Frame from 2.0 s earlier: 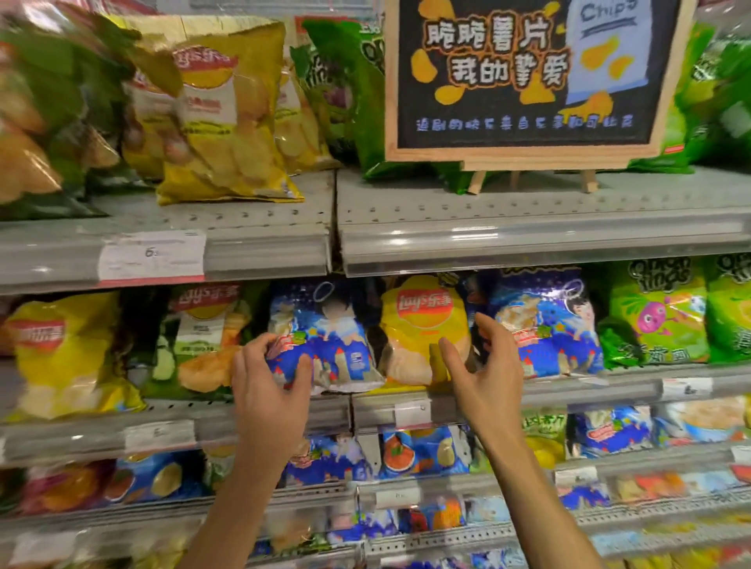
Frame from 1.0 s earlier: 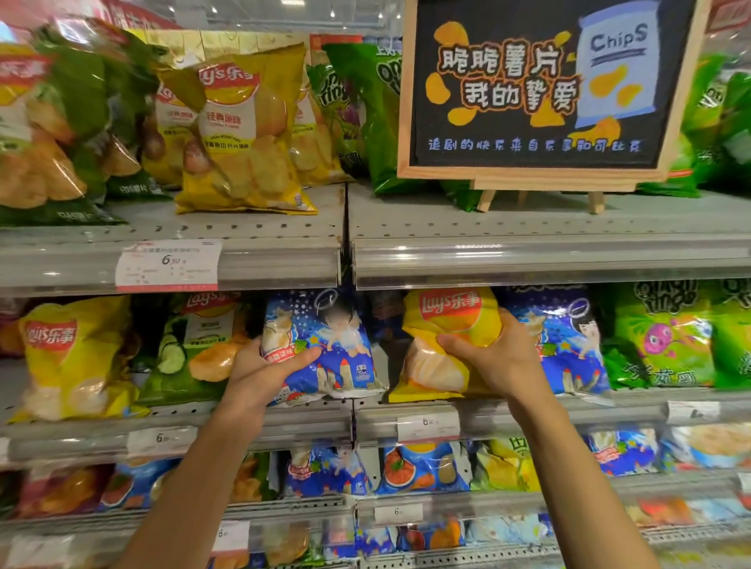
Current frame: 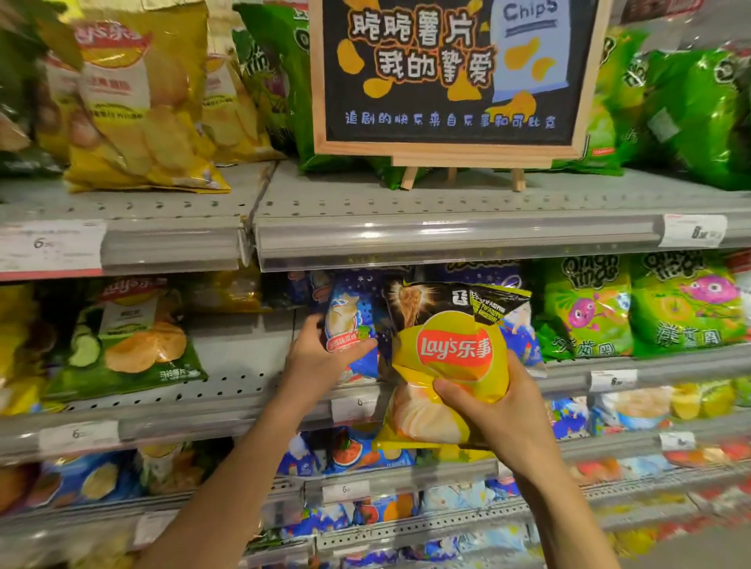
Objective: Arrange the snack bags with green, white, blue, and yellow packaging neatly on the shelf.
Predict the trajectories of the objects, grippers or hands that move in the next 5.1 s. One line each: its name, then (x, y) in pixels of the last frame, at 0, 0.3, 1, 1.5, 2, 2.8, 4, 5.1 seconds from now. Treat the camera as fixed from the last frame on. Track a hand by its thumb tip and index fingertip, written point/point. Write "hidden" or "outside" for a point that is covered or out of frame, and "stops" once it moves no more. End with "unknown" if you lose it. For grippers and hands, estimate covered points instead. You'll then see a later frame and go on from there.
blue and white snack bag: (358, 326) (409, 322) stops
yellow and black Lay's bag: (451, 366) (359, 356) (287, 329) (287, 329) (277, 326) (328, 327) stops
yellow and black Lay's bag: (16, 350) (16, 350) (16, 350) (16, 350) (16, 350) (28, 349) (43, 345) (158, 343)
green cucumber Lay's bag: (127, 337) (127, 337) (127, 337) (127, 337) (127, 337) (137, 333) (140, 343) (160, 376)
left hand: (372, 341)/(341, 325) (239, 361)/(233, 366) (131, 414)/(131, 411) (136, 411)/(133, 410) (11, 392)/(10, 382) outside outside (77, 339)/(75, 328)
right hand: (439, 391)/(462, 355) (333, 385)/(363, 343) (236, 351)/(273, 317) (235, 356)/(286, 325) (208, 352)/(234, 322) (99, 336)/(168, 318) (88, 360)/(140, 329) (50, 431)/(159, 378)

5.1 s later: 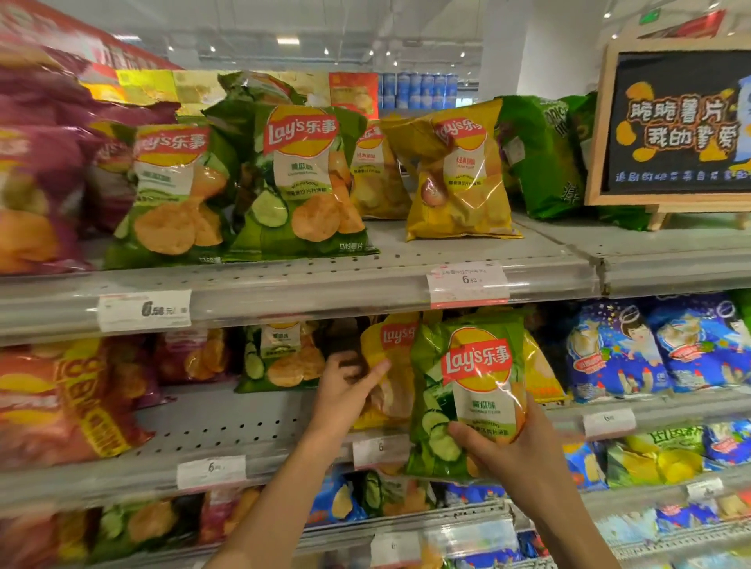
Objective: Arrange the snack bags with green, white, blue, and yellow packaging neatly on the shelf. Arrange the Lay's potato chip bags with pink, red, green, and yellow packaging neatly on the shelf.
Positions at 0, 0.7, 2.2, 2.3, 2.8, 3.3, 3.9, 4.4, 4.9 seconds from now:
yellow and black Lay's bag: (393, 370) (425, 361) stops
green cucumber Lay's bag: (472, 393) (313, 377) (324, 365) (335, 369) stops
pink tomato Lay's bag: hidden outside outside outside outside outside outside (156, 386) (153, 388)
red Lay's bag: (59, 401) (59, 401) (59, 401) (59, 401) (64, 400) (79, 401) (79, 396) (182, 426) (149, 440)
left hand: (388, 363)/(364, 355) (194, 457)/(194, 435) outside/(6, 460) outside outside outside outside (82, 412)/(75, 374) (59, 417)/(84, 406)
right hand: (449, 435)/(482, 393) (246, 409)/(293, 377) (169, 404)/(214, 376) (94, 419)/(160, 382) outside/(119, 372) (13, 428)/(113, 367) (12, 410)/(124, 362) (122, 456)/(218, 407) (75, 481)/(192, 421)

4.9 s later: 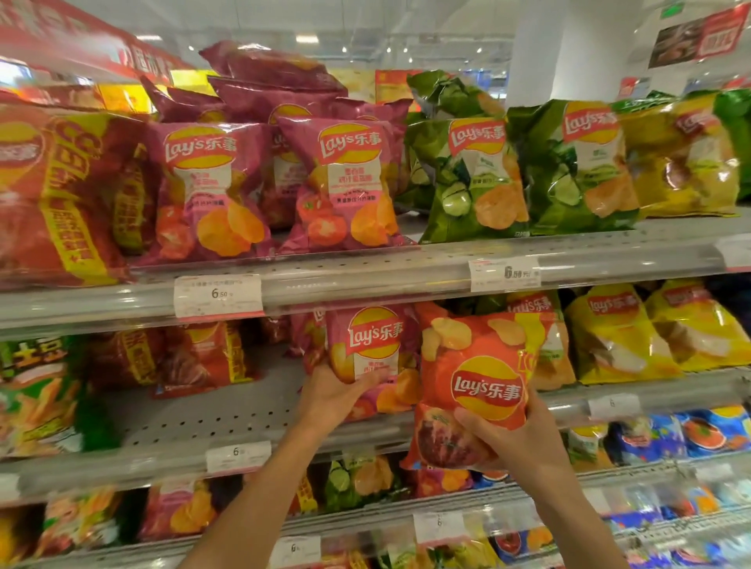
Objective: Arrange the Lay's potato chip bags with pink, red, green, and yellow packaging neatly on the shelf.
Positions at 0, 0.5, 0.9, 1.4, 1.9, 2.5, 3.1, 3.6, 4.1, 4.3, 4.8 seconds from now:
pink tomato Lay's bag: (373, 358) (389, 359) stops
red Lay's bag: (478, 387) (372, 402) (198, 402) (219, 371) (206, 374) (207, 368) (215, 378) stops
green chef potato sticks bag: (41, 397) (41, 397) (41, 397) (41, 397) (41, 397) (41, 397) (41, 397) (35, 398) (37, 398) (31, 395) (109, 422)
left hand: (389, 370)/(370, 366) (266, 419)/(252, 424) (127, 498)/(119, 477) (140, 497)/(132, 475) (148, 480)/(142, 467) (139, 461)/(138, 445) outside outside outside outside outside
right hand: (457, 415)/(489, 374) (341, 441)/(392, 385) (150, 429)/(228, 385) (190, 377)/(244, 347) (163, 391)/(236, 352) (180, 387)/(260, 348) (18, 408)/(93, 372) outside/(68, 366) outside/(71, 367) outside/(66, 362) (24, 458)/(125, 403)

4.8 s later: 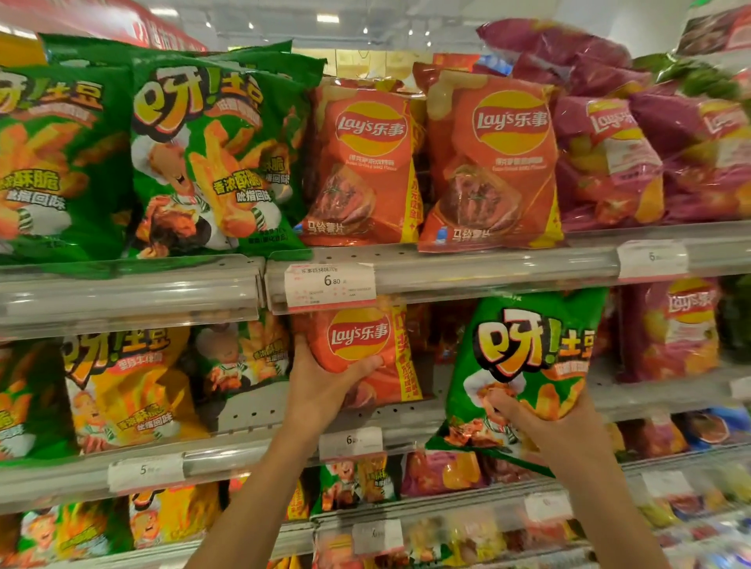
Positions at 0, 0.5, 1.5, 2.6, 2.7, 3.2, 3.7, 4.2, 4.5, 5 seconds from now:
red Lay's bag: (361, 352) (384, 357) (397, 356) stops
green chef potato sticks bag: (522, 375) (521, 391) (269, 421) (261, 367) (264, 368) (260, 363) (232, 374) stops
green chef potato sticks bag: (26, 399) (26, 399) (26, 399) (26, 399) (26, 399) (26, 399) (26, 399) outside (17, 400) outside
yellow chef potato sticks bag: (129, 389) (129, 389) (129, 389) (129, 389) (129, 389) (129, 389) (129, 389) (119, 387) (116, 388) (88, 388)
left hand: (378, 364)/(329, 326) (403, 370)/(344, 334) (161, 483)/(157, 454) (158, 500)/(144, 452) (162, 502)/(144, 453) (90, 502)/(81, 467) outside outside outside outside
right hand: (494, 404)/(529, 359) (500, 434)/(525, 385) (212, 476)/(298, 402) (234, 377)/(275, 345) (233, 381)/(278, 345) (226, 384)/(295, 346) (133, 396)/(179, 359) (64, 403)/(187, 355) (67, 404)/(140, 357) (32, 395)/(105, 379)

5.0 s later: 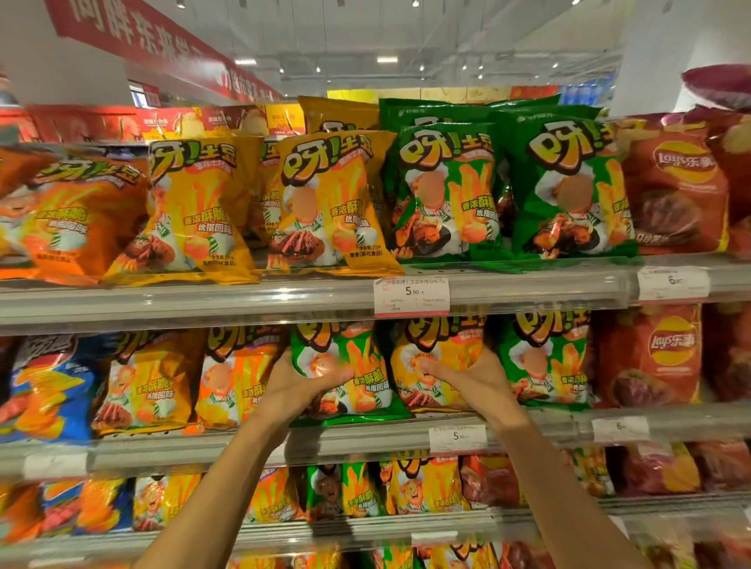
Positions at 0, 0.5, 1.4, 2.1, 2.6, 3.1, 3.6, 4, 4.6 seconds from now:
green chef potato sticks bag: (343, 371) (335, 385) (434, 365) stops
yellow chef potato sticks bag: (438, 363) (459, 384) (611, 412) (467, 429) (342, 417) (326, 370) stops
left hand: (353, 373)/(320, 345) (339, 390)/(319, 365) (450, 377)/(406, 348) (354, 415)/(344, 408) (215, 460)/(208, 437) (214, 464)/(207, 439) (221, 473)/(207, 442) (221, 472)/(207, 444) (202, 458)/(199, 430)
right hand: (419, 363)/(430, 358) (445, 397)/(483, 408) (585, 449)/(603, 423) (454, 471)/(507, 484) (317, 450)/(345, 439) (305, 368)/(339, 346) (310, 375)/(333, 359) (304, 381)/(339, 358) (325, 389)/(342, 370)

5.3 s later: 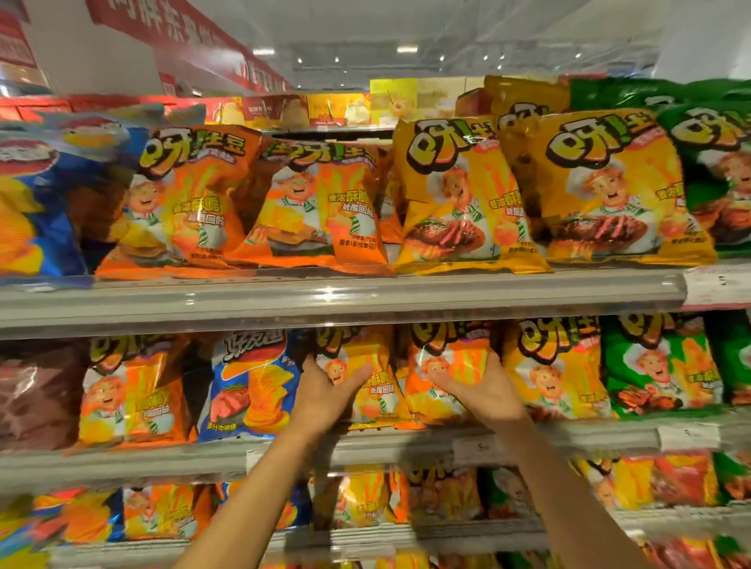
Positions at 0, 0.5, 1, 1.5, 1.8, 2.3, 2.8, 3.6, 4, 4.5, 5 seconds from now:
yellow chef potato sticks bag: (358, 375) (354, 377) (356, 377) (426, 375) (457, 375) (446, 375) stops
orange chef potato sticks bag: (448, 373) (447, 374) (472, 389) (591, 395) (601, 401) (520, 411) (376, 397) (347, 375) stops
left hand: (372, 365)/(327, 359) (365, 378)/(349, 375) (367, 382)/(348, 372) (446, 388)/(405, 373) (477, 386)/(437, 368) (413, 374)/(409, 369) (233, 482)/(234, 443) (247, 490)/(240, 451) (247, 490)/(239, 447) (192, 472)/(202, 457) (95, 404)/(74, 381)
right hand: (429, 372)/(463, 355) (430, 378)/(439, 362) (462, 395)/(467, 370) (568, 422)/(618, 434) (577, 439)/(631, 458) (502, 449)/(512, 424) (339, 425)/(380, 392) (322, 385)/(357, 364) (320, 389)/(351, 373) (317, 389)/(333, 369) (211, 391)/(264, 362)

